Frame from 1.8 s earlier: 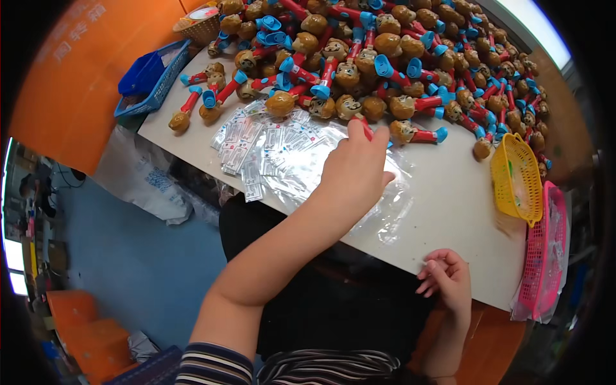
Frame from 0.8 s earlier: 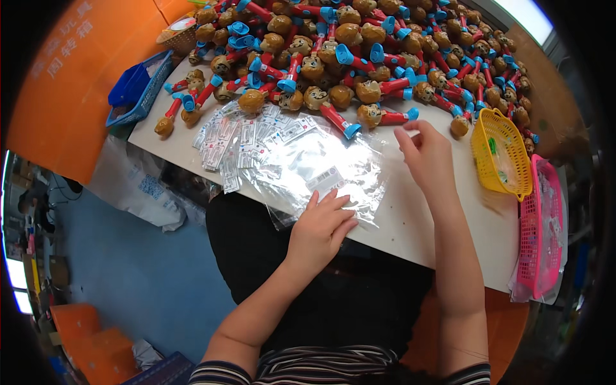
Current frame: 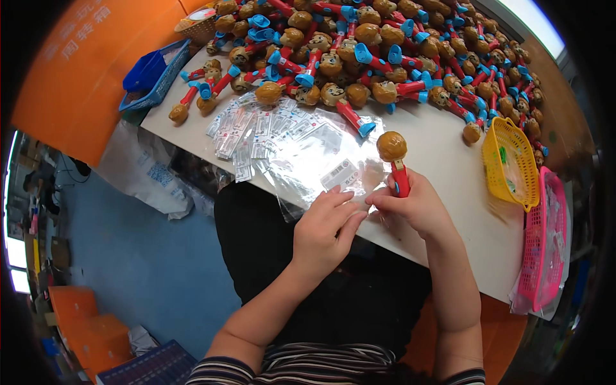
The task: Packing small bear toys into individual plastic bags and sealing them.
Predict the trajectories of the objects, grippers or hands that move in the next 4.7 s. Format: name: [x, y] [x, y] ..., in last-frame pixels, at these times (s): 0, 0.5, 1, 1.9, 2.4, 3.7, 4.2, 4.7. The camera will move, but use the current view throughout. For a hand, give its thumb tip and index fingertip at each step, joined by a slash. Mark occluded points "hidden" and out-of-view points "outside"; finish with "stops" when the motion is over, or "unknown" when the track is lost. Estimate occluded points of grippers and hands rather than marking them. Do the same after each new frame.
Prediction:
red and blue bear toy: [398, 168] [421, 180] [403, 233] [392, 222] [383, 204] [368, 205] stops
clear plastic bag with label: [334, 168] [331, 167] [339, 176] [349, 167] [364, 180] [367, 199] stops
left hand: [363, 217]/[357, 204] [355, 214]/[358, 202] [373, 211]/[370, 206] [381, 215]/[380, 210] [397, 235]/[398, 228] [385, 274]/[389, 264] [383, 267]/[384, 257] [387, 274]/[381, 260]
right hand: [372, 197]/[388, 190] [399, 199]/[412, 196] [412, 239]/[405, 233] [407, 248]/[420, 231] [395, 247]/[410, 233] [397, 253]/[399, 237] [396, 253]/[400, 234] [396, 250]/[400, 228]

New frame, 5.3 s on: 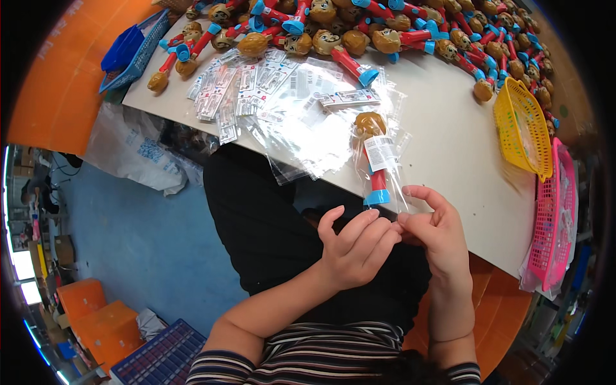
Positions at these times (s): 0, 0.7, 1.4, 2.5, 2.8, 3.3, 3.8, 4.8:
red and blue bear toy: [374, 159] [377, 145] [366, 123] [395, 148] [387, 151] [376, 157] [377, 168] [379, 179]
clear plastic bag with label: [373, 155] [374, 141] [363, 115] [389, 141] [382, 147] [371, 154] [371, 164] [374, 171]
left hand: [396, 233]/[390, 230] [255, 182]/[264, 184] [515, 109]/[512, 107] [396, 216]/[422, 207] [367, 221]/[380, 214] [343, 221]/[352, 216] [346, 233]/[345, 226] [349, 237]/[349, 237]
right hand: [405, 216]/[404, 192] [405, 206]/[404, 192] [404, 207]/[401, 198] [428, 210]/[429, 195] [424, 220]/[429, 201] [407, 224]/[400, 212] [412, 226]/[413, 218] [405, 216]/[410, 207]

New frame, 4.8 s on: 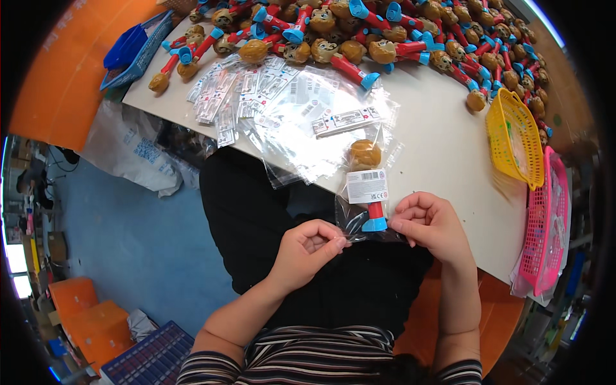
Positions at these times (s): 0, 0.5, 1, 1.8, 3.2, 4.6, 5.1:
red and blue bear toy: [371, 186] [373, 188] [373, 189] [373, 192] [373, 214] [367, 215] [348, 209]
clear plastic bag with label: [366, 178] [368, 182] [367, 185] [366, 186] [364, 205] [354, 207] [343, 203]
left hand: [341, 242]/[341, 242] [336, 245]/[336, 242] [335, 250]/[340, 239] [329, 248]/[333, 245] [340, 210]/[345, 198] [359, 212]/[350, 165] [316, 170]/[342, 168]
right hand: [395, 222]/[400, 214] [404, 247]/[403, 226] [398, 247]/[387, 241] [401, 247]/[398, 246] [382, 264]/[395, 223] [406, 242]/[398, 222] [379, 247]/[393, 219]

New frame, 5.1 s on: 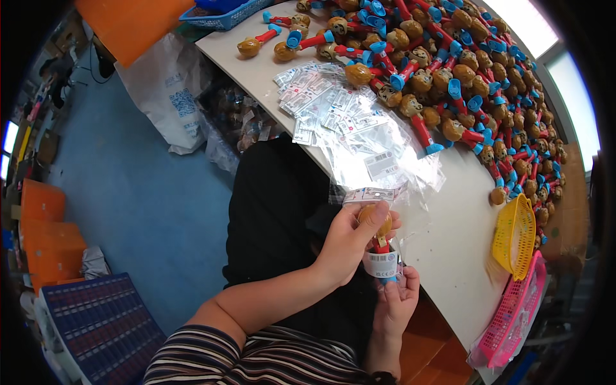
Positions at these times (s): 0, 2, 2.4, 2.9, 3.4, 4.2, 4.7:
red and blue bear toy: [381, 244] [394, 255] [399, 256] [400, 253] [385, 248] hidden hidden
clear plastic bag with label: [378, 238] [398, 243] [400, 245] [401, 243] [384, 237] hidden hidden
left hand: [382, 205]/[393, 210] [399, 218]/[407, 207] [395, 218]/[400, 204] [408, 231]/[403, 203] [386, 224]/[381, 198] [232, 92]/[218, 99] [387, 208]/[392, 180]
right hand: [389, 284]/[406, 265] [409, 287]/[388, 270] [400, 295]/[394, 270] [411, 291]/[389, 270] [377, 297]/[365, 278] [411, 264]/[408, 253] [402, 264]/[395, 254]

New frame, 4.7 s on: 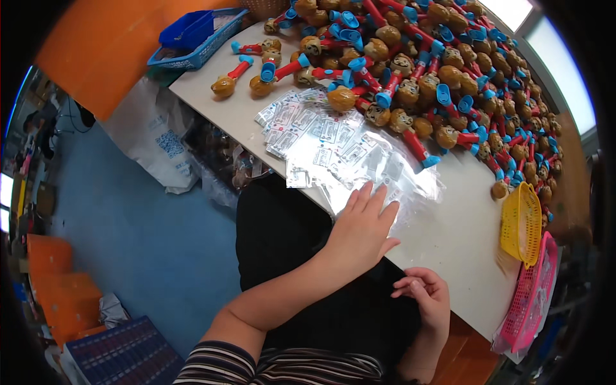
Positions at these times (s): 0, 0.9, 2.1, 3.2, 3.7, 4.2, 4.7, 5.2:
red and blue bear toy: [412, 140] [412, 140] [412, 140] [431, 260] [431, 247] [422, 259] [414, 245] [407, 242]
clear plastic bag with label: [377, 191] [390, 204] [381, 197] [390, 194] [391, 192] [377, 195] [377, 204] [394, 205]
left hand: [393, 232]/[393, 205] [425, 254]/[423, 231] [386, 237]/[394, 231] [416, 234]/[419, 230] [426, 247]/[432, 243] [407, 234]/[409, 230] [411, 243]/[414, 239] [422, 266]/[427, 259]
right hand: [414, 282]/[406, 273] [431, 234]/[440, 229] [444, 182]/[455, 167] [439, 285]/[443, 278] [446, 260]/[435, 261] [428, 277]/[438, 269] [420, 273]/[436, 262] [414, 280]/[433, 270]

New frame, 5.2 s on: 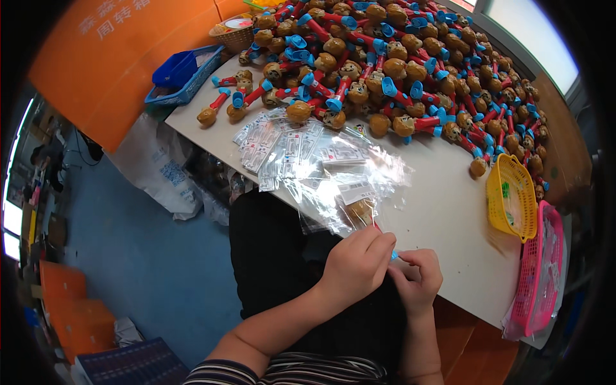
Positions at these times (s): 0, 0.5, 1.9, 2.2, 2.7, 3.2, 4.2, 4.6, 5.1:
red and blue bear toy: [373, 227] [367, 219] [366, 218] [365, 219] [366, 216] [365, 217] [366, 219] [367, 218] [368, 225]
clear plastic bag with label: [357, 196] [361, 208] [364, 215] [363, 215] [365, 214] [364, 221] [365, 218] [366, 216] [367, 222]
left hand: [389, 248]/[391, 239] [383, 275]/[390, 263] [354, 280]/[362, 283] [351, 281]/[362, 280] [355, 274]/[367, 276] [327, 285]/[336, 282] [341, 276]/[329, 255] [342, 275]/[331, 255] [348, 280]/[334, 249]
right hand: [393, 267]/[408, 253] [380, 256]/[395, 230] [369, 286]/[371, 276] [367, 284]/[369, 277] [375, 283]/[380, 280] [361, 308]/[368, 308] [351, 283]/[355, 277] [350, 287]/[352, 282] [350, 294]/[357, 297]

